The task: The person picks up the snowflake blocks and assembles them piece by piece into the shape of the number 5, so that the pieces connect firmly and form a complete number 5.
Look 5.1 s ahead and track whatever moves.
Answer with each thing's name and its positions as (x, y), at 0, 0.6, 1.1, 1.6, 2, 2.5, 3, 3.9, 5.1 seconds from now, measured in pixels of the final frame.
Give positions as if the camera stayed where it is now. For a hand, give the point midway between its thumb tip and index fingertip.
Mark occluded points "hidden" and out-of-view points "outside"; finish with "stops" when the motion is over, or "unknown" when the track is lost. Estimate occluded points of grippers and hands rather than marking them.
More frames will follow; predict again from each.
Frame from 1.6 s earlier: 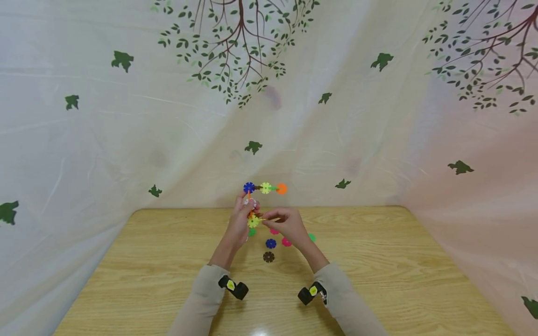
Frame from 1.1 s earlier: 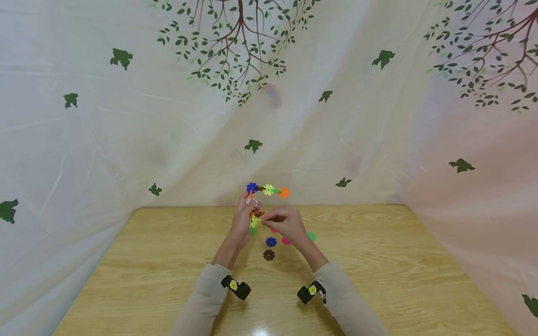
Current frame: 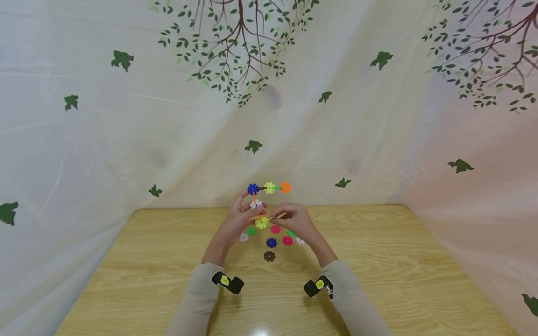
green snowflake block: (311, 238) (311, 238) (311, 238) (308, 237) (309, 237) (309, 237) (310, 239) (294, 223) (275, 216)
right hand: (270, 218) (277, 222) (298, 236) (309, 238) (309, 238) (310, 238) (311, 240) (295, 221) (276, 213)

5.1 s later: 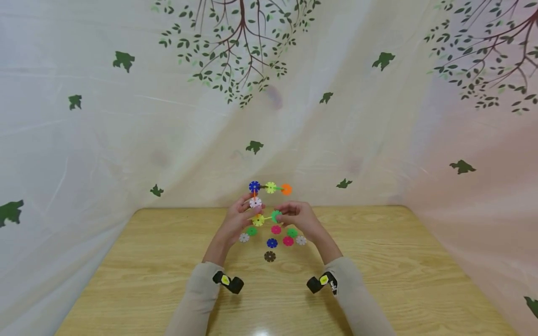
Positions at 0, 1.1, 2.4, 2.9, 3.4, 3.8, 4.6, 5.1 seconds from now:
left hand: (258, 199) (261, 200) (268, 208) (272, 211) (274, 218) (274, 217) (267, 212) (267, 211)
right hand: (276, 214) (275, 211) (276, 212) (279, 212) (276, 213) (276, 213) (280, 230) (275, 251)

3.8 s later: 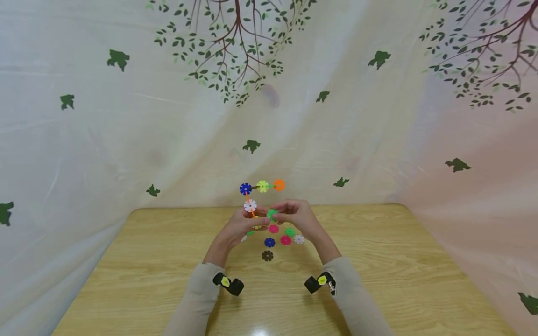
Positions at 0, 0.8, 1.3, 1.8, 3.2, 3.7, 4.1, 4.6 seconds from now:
multicolored snowflake block assembly: (250, 205) (243, 202) (243, 200) (242, 199) (236, 196) stops
green snowflake block: (272, 215) (267, 211) (266, 210) (266, 207) (259, 205) (258, 204) stops
brown snowflake block: (267, 256) (267, 256) (267, 256) (267, 255) (270, 254) (269, 246) (265, 219) (265, 206)
left hand: (271, 217) (264, 212) (264, 210) (262, 208) (257, 205) stops
right hand: (273, 212) (277, 229) (273, 250) (269, 253) (270, 254) (271, 246) (268, 218) (268, 207)

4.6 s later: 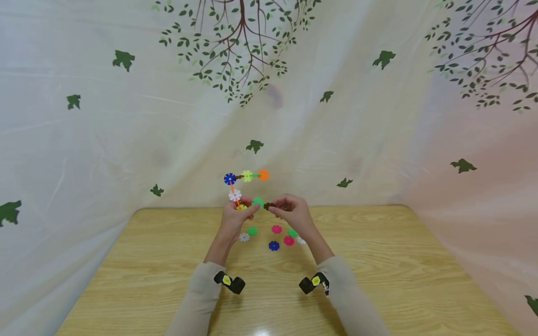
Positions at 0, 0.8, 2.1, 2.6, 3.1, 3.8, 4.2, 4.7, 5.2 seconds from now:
multicolored snowflake block assembly: (235, 195) (238, 196) (240, 195) (245, 202) (249, 233) (253, 257) (254, 260) (254, 260) (255, 255)
green snowflake block: (258, 203) (260, 202) (265, 199) (269, 203) (272, 226) (271, 242) (270, 244) (271, 245) (269, 235)
brown snowflake block: (268, 206) (270, 205) (275, 201) (278, 204) (280, 224) (279, 238) (278, 238) (277, 236) (276, 232)
left hand: (257, 204) (260, 204) (262, 201) (246, 193) (244, 219) (242, 227) (253, 216) (273, 231) (276, 231)
right hand: (271, 207) (271, 207) (275, 203) (280, 206) (282, 224) (280, 238) (277, 238) (276, 239) (276, 233)

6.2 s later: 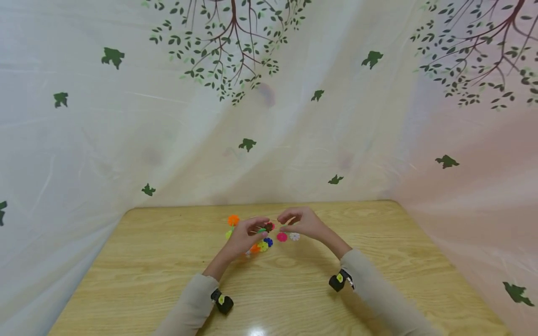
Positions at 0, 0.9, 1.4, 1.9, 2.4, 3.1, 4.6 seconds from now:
white snowflake block: (294, 236) (294, 236) (295, 235) (292, 227) (276, 212) (272, 217) (268, 221)
right hand: (280, 225) (295, 236) (295, 235) (292, 225) (277, 210) (273, 215) (269, 218)

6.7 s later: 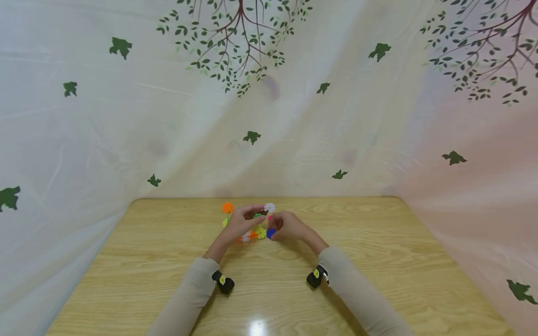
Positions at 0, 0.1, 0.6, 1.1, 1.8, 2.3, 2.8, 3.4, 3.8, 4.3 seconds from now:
white snowflake block: (270, 208) (269, 208) (268, 208) (266, 207) (266, 205) (265, 206) (260, 208) stops
blue snowflake block: (271, 232) (272, 231) (277, 216) (277, 205) (276, 204) (275, 204) (270, 206) stops
right hand: (271, 233) (273, 231) (277, 214) (277, 205) (278, 204) (276, 205) (273, 206) (271, 207) (271, 209) (269, 211)

